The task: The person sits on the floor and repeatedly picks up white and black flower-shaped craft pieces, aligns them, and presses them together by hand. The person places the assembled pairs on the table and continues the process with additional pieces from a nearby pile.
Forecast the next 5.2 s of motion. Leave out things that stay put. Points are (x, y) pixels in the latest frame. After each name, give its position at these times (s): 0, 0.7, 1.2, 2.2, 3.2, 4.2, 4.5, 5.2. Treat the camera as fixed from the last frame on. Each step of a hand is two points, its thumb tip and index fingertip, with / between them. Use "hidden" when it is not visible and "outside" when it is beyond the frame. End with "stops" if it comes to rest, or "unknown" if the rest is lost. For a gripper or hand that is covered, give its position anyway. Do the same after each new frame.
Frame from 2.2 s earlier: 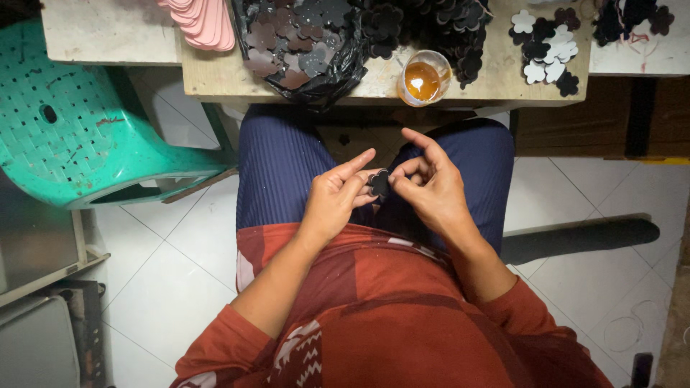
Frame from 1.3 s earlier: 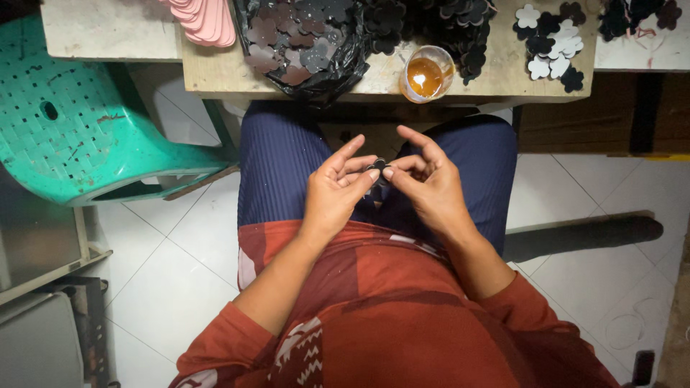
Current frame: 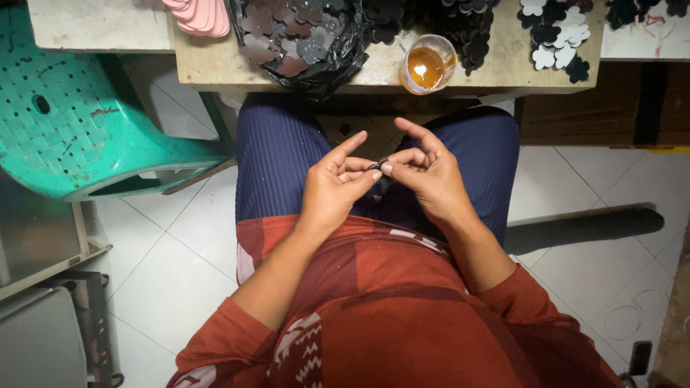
black layered flower piece: (379, 168) (384, 165) (384, 163) (386, 151) (388, 155) (388, 156) (389, 158) hidden
left hand: (376, 174)/(363, 133) (383, 177)/(376, 151) (380, 172)/(375, 155) (377, 152)/(377, 143) (380, 156)/(377, 140) (382, 168)/(374, 128) (384, 169)/(377, 126) (369, 134)/(366, 118)
right hand: (389, 167)/(399, 122) (393, 161)/(404, 121) (405, 156)/(417, 117) (396, 156)/(408, 115) (399, 160)/(410, 117) (394, 159)/(401, 117) (400, 159)/(403, 122) (538, 14)/outside

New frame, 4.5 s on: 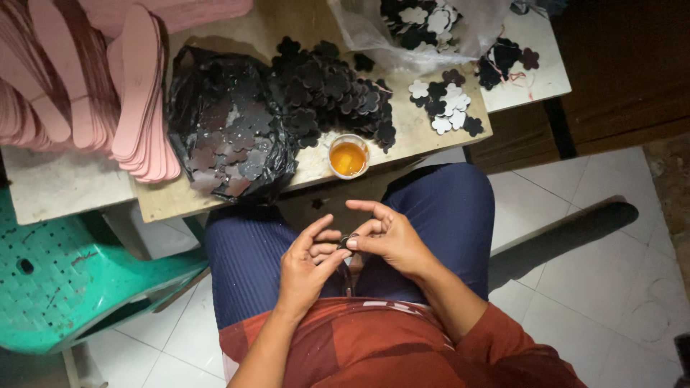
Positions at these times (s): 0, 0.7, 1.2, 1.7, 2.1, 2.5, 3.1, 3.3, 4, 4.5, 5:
black-and-white flower cutout: hidden hidden hidden (420, 154) (355, 236) (338, 224) (305, 220) (302, 215) (304, 215) (327, 217) (336, 229)
left hand: (344, 253)/(328, 216) (325, 223)/(320, 208) (332, 220)/(327, 206) (350, 230)/(347, 216) (319, 218)/(334, 220) (334, 224)/(338, 215) (303, 220)/(298, 204) (299, 212)/(300, 203) (297, 216)/(296, 201) (317, 219)/(313, 197) (325, 232)/(318, 204)
right hand: (355, 242)/(350, 206) (428, 103)/(468, 63) (436, 105)/(468, 61) (437, 154)/(461, 118) (367, 230)/(374, 188) (353, 233)/(351, 194) (329, 174)/(344, 148) (325, 174)/(338, 145) (340, 189)/(356, 165) (459, 224)/(420, 219) (364, 239)/(348, 229)

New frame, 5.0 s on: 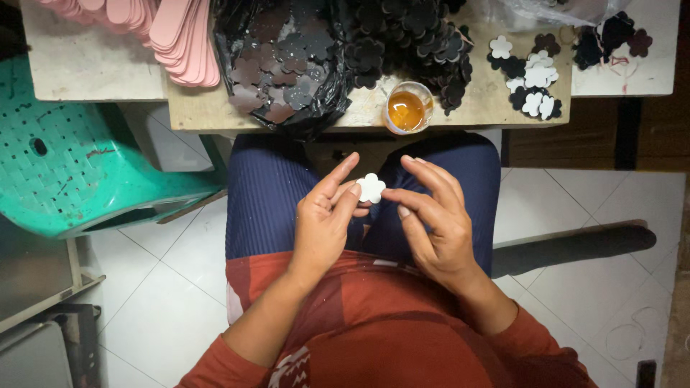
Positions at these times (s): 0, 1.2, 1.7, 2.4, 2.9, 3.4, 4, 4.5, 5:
black-and-white flower cutout: (370, 189) (377, 196) (357, 181) (321, 123) (359, 142) (383, 151) (383, 155) (381, 157) (370, 166)
brown flower cutout: hidden hidden hidden (336, 151) (334, 163) (340, 169) (332, 165) (337, 159) (339, 175)
left hand: (358, 189)/(356, 156) (367, 188)/(365, 161) (240, 93)/(220, 95) (330, 160)/(326, 157) (324, 155)/(324, 148) (335, 161)/(331, 145) (335, 160)/(341, 159) (337, 162)/(338, 151) (340, 165)/(342, 156)
right hand: (403, 206)/(390, 192) (392, 197)/(399, 172) (374, 184)/(378, 152) (347, 134)/(369, 86) (376, 145)/(395, 91) (397, 156)/(418, 108) (397, 156)/(417, 110) (396, 159)/(414, 114) (385, 168)/(399, 121)

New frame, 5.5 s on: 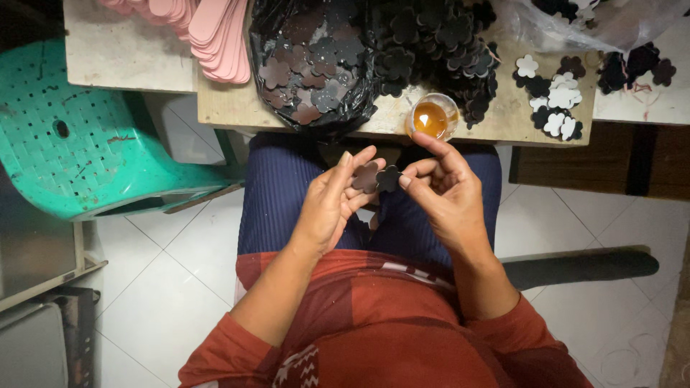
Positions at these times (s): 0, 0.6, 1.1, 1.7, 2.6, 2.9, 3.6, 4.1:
black-and-white flower cutout: (389, 179) (381, 183) (376, 181) (375, 180) (377, 177) (377, 180) (382, 174) (387, 174)
brown flower cutout: (367, 178) (374, 183) (374, 182) (374, 181) (376, 178) (376, 181) (381, 175) (386, 175)
left hand: (345, 159)/(372, 150) (353, 162)/(373, 150) (349, 160)/(371, 148) (368, 172)/(369, 147) (373, 179)/(353, 139) (371, 179)/(357, 143) (377, 182)/(360, 143) (380, 183)/(376, 152)
right hand: (404, 181)/(417, 137) (399, 183)/(412, 139) (394, 181)/(413, 138) (391, 180)/(412, 135) (389, 180)/(406, 136) (390, 182)/(405, 137) (393, 177)/(409, 132) (394, 175)/(410, 129)

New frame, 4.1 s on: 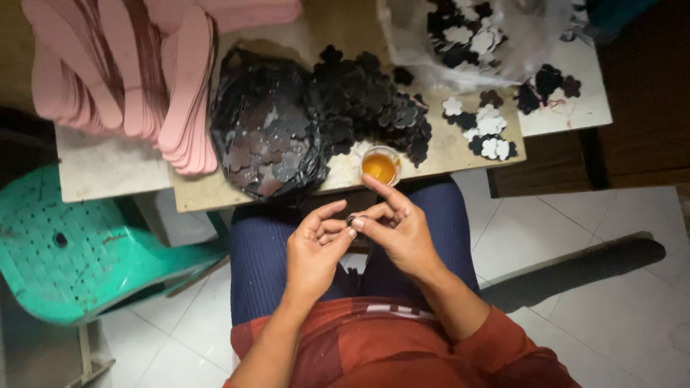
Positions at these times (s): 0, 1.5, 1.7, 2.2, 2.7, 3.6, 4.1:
black-and-white flower cutout: hidden hidden hidden (451, 166) (381, 215) (343, 199) (343, 198)
left hand: (351, 231)/(342, 204) (336, 113)/(318, 84) (341, 115)/(320, 82) (401, 183)/(400, 159) (359, 199)/(362, 181) (341, 199)/(341, 184) (341, 198)/(343, 183)
right hand: (359, 223)/(366, 179) (489, 124)/(541, 89) (488, 120)/(540, 79) (452, 185)/(463, 194) (392, 222)/(415, 212) (364, 190)/(379, 166) (374, 205)/(391, 180)

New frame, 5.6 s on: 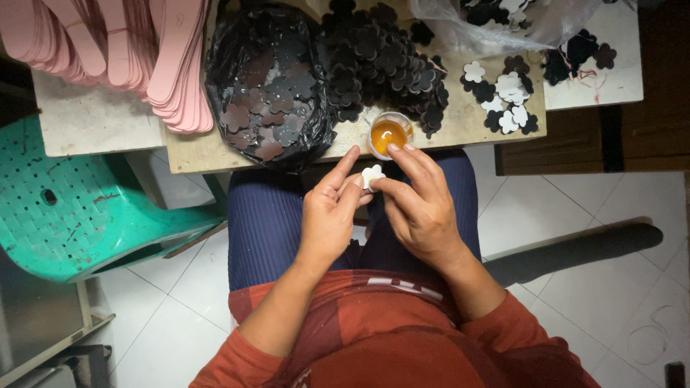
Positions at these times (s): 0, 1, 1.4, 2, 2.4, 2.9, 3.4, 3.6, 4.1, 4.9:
black-and-white flower cutout: (373, 178) (381, 188) (383, 181) (375, 180) (368, 185) (363, 191) (364, 178) (369, 176) (401, 164) (370, 201)
brown flower cutout: hidden hidden hidden (231, 109) (327, 173) (345, 195) (374, 203) (376, 201) (368, 211) (357, 200)
left hand: (359, 180)/(357, 149) (371, 183)/(368, 146) (244, 117)/(239, 101) (231, 112)/(224, 107) (320, 165)/(321, 168) (341, 187)/(344, 180) (371, 205)/(383, 188) (380, 218)/(386, 188) (363, 211)/(367, 196) (349, 197)/(355, 184)
right hand: (388, 194)/(379, 179) (395, 191)/(408, 155) (397, 188)/(410, 156) (387, 187)/(397, 155) (382, 193)/(391, 159) (376, 199)/(387, 165) (379, 186)/(403, 156) (381, 184)/(408, 150) (406, 172)/(439, 136) (384, 204)/(390, 158)

